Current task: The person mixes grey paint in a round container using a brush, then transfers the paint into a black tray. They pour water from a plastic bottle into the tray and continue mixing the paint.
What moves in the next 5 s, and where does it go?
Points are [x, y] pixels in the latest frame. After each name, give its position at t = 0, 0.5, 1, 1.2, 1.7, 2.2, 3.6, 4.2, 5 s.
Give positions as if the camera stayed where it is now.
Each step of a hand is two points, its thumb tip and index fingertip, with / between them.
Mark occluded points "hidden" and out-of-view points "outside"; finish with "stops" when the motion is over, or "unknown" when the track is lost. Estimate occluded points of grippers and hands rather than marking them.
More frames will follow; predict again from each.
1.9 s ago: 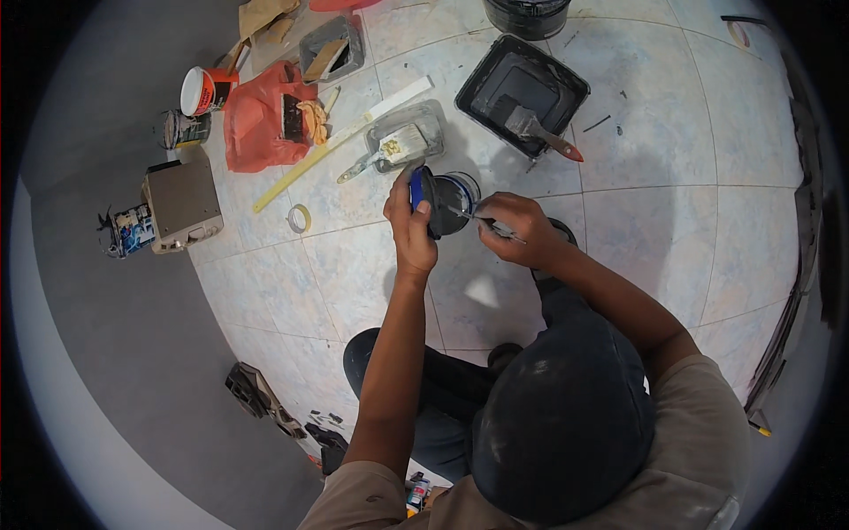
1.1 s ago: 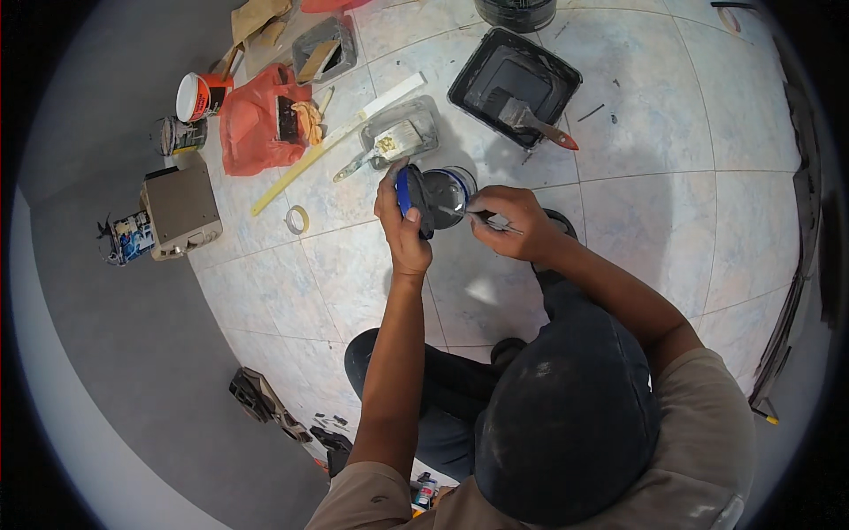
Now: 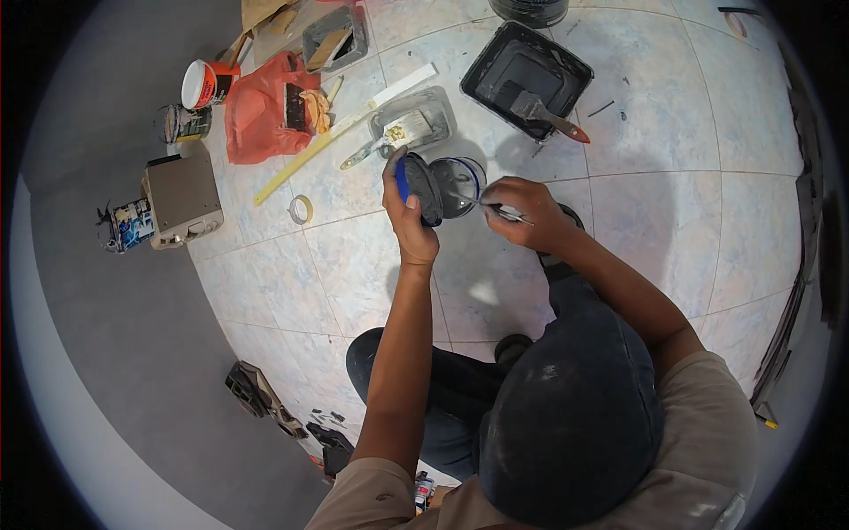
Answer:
round blue paint can lid: [418, 189] [382, 206] [385, 233] [415, 226] stops
thin metal hand tool: [501, 211] [501, 213] [466, 185] [454, 171] [466, 170] hidden [483, 170] hidden hidden
left hand: [409, 192]/[401, 150] [345, 218]/[371, 183] [365, 246]/[379, 218] [398, 244]/[406, 221] [411, 251]/[395, 256] [437, 247]/[407, 260] [467, 258]/[406, 257] [476, 263]/[407, 259] unknown
right hand: [491, 214]/[487, 200] [498, 218]/[497, 206] [466, 186]/[468, 179] [464, 181]/[466, 177] [469, 163]/[472, 160] [474, 173]/[474, 172] [487, 178]/[489, 166] [477, 56]/[464, 44] unknown

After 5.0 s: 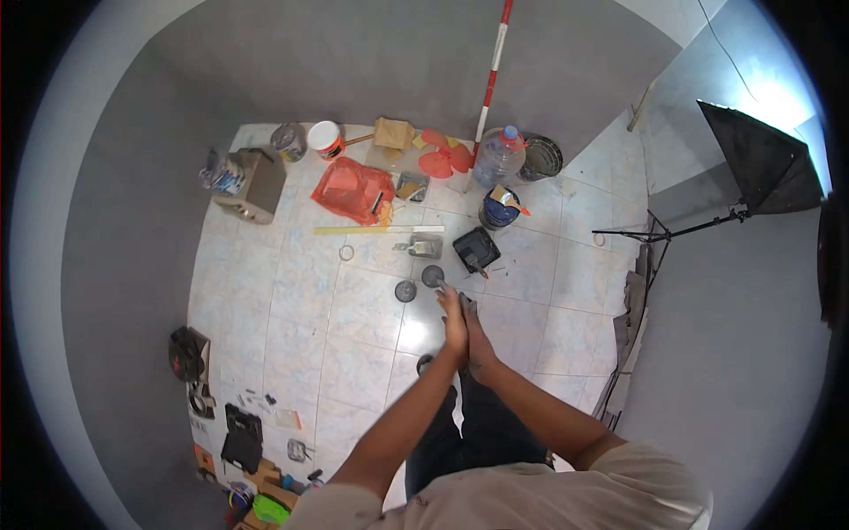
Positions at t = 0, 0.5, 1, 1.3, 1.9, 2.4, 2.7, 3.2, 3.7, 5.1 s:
left hand: [458, 301]/[466, 297] [564, 316]/[554, 307] [655, 280]/[663, 287] [655, 309]/[650, 285] [527, 316]/[526, 321] [547, 361]/[550, 359] [591, 332]/[588, 334] [573, 379]/[575, 381] [460, 481]/[460, 476] outside
right hand: [476, 299]/[462, 300] [588, 311]/[568, 307] [641, 319]/[641, 314] [644, 301]/[623, 300] [638, 274]/[633, 275] [626, 309]/[620, 306] [638, 314]/[633, 314] [606, 350]/[603, 350] [535, 413]/[537, 409] outside

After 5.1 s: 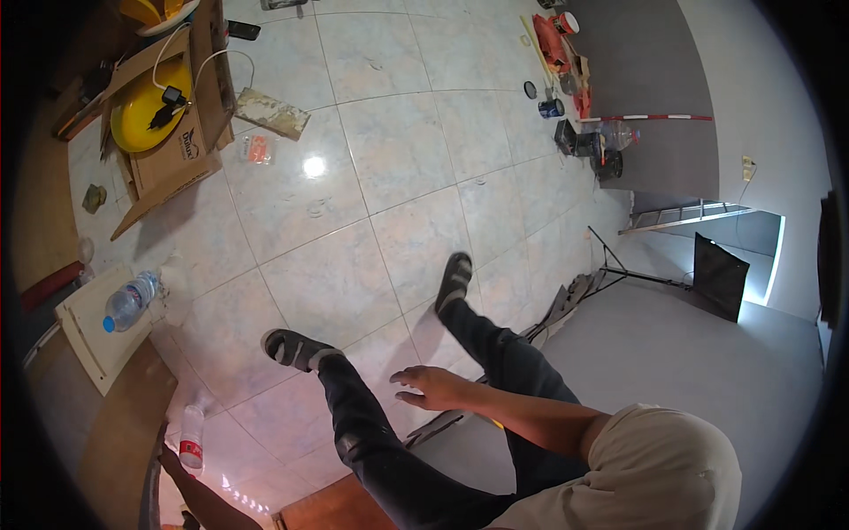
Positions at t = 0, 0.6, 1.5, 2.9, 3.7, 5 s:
clear plastic bottle with red label: [191, 437] [183, 436] [735, 181] [617, 79] [654, 103] hidden
red bottle cap: hidden hidden [705, 172] [616, 83] [644, 102] hidden
left hand: [159, 439]/[153, 460] [177, 454]/[181, 465] [701, 177]/[702, 165] [592, 91]/[574, 77] [608, 88]/[606, 99] unknown
right hand: [399, 395]/[393, 379] [439, 347]/[442, 334] [643, 220]/[658, 176] [617, 79]/[614, 86] [646, 103]/[641, 97] [613, 114]/[608, 118]

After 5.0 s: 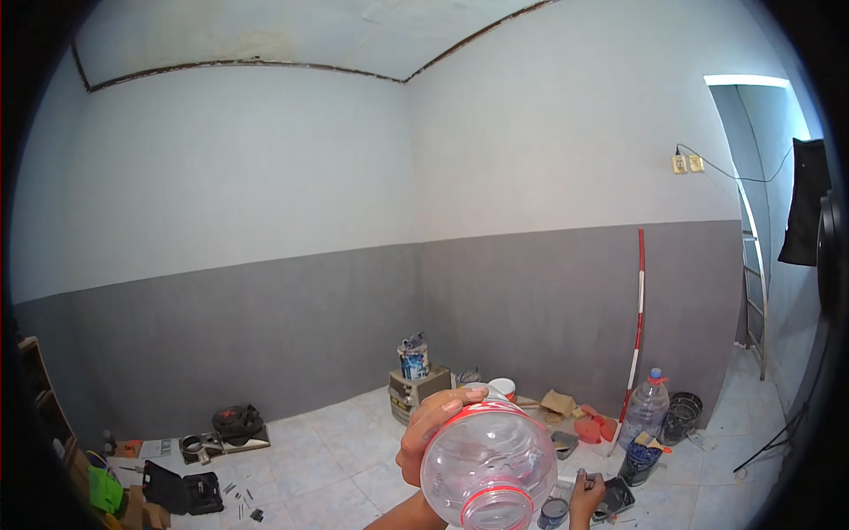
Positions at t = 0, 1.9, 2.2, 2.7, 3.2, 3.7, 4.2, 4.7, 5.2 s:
clear plastic bottle with red label: hidden [509, 410] [499, 419] [443, 429] [435, 509] outside outside outside [426, 496]
right hand: [581, 472]/[583, 484] [582, 468]/[584, 478] [584, 473]/[582, 477] [583, 477]/[586, 492] [581, 474]/[580, 487] [537, 520]/[551, 519] [538, 519]/[551, 519] [540, 520]/[553, 518] [543, 522]/[559, 518]

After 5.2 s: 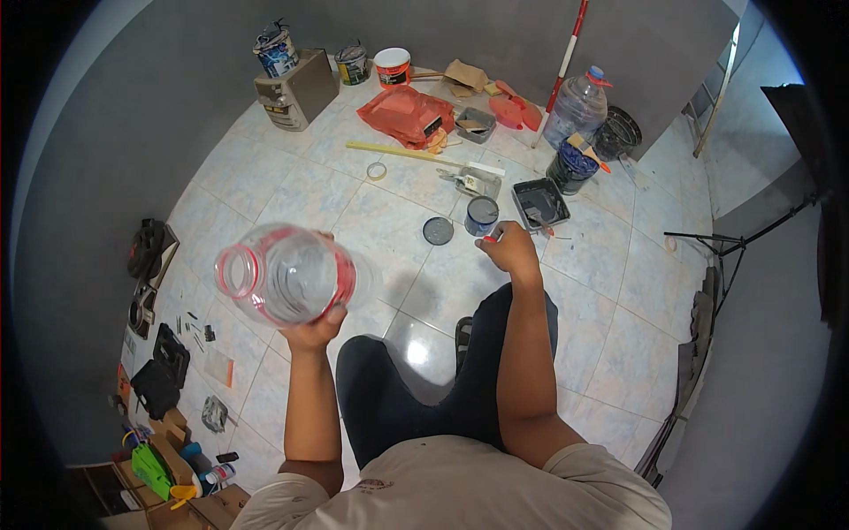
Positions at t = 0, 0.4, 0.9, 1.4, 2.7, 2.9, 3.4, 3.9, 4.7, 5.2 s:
clear plastic bottle with red label: [295, 276] [297, 218] [332, 290] [292, 489] hidden hidden [301, 238] [396, 288] [372, 303] [375, 291]
red bottle cap: [490, 240] [489, 239] hidden hidden hidden hidden [474, 208] [417, 255] [388, 288] [395, 265]
left hand: [344, 308]/[291, 235] [387, 244]/[286, 186] [364, 256]/[204, 118] unknown
right hand: [476, 245]/[494, 238] [475, 243]/[497, 232] [467, 238]/[491, 228] [469, 222]/[474, 222] [466, 218]/[466, 186] [470, 228]/[483, 212] [469, 216]/[478, 207] [421, 273]/[419, 245] [384, 305]/[395, 286] [383, 254]/[407, 273]

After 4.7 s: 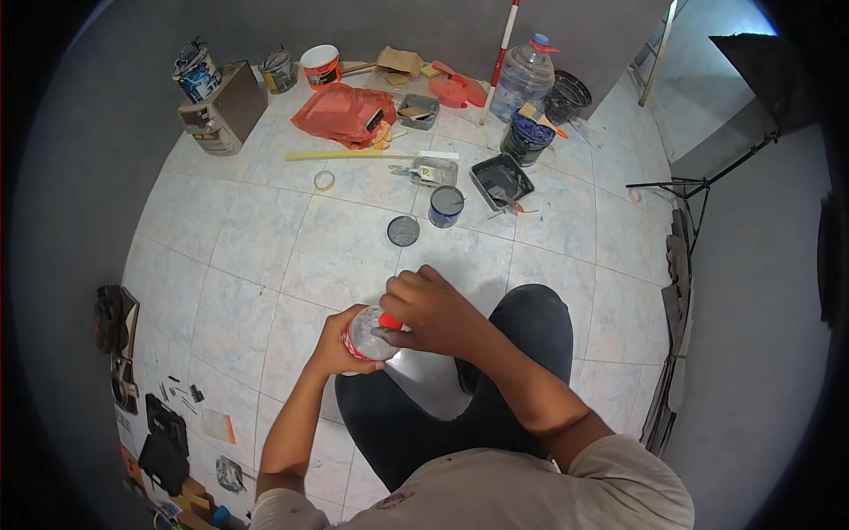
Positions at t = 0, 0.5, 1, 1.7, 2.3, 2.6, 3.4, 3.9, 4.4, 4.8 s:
clear plastic bottle with red label: [370, 334] [372, 322] [360, 327] [339, 338] [284, 316] [286, 329] [308, 368] outside outside outside
red bottle cap: [390, 321] [393, 294] [358, 323] [324, 326] [274, 312] [275, 332] [284, 403] outside hidden hidden
left hand: [384, 367]/[380, 320] [400, 335]/[361, 302] [386, 340]/[347, 307] [363, 358]/[340, 324] [300, 309]/[274, 308] [301, 321]/[276, 320] [300, 379]/[282, 395] [341, 529]/outside [353, 527]/outside [357, 503]/[352, 508]
right hand: [390, 339]/[398, 317] [377, 286]/[408, 299] [387, 333]/[372, 312] [396, 326]/[388, 282] [586, 255]/[603, 249] [566, 267]/[581, 268] [585, 246]/[594, 247] [573, 233]/[580, 231] [579, 256]/[591, 256] [572, 249]/[583, 247]

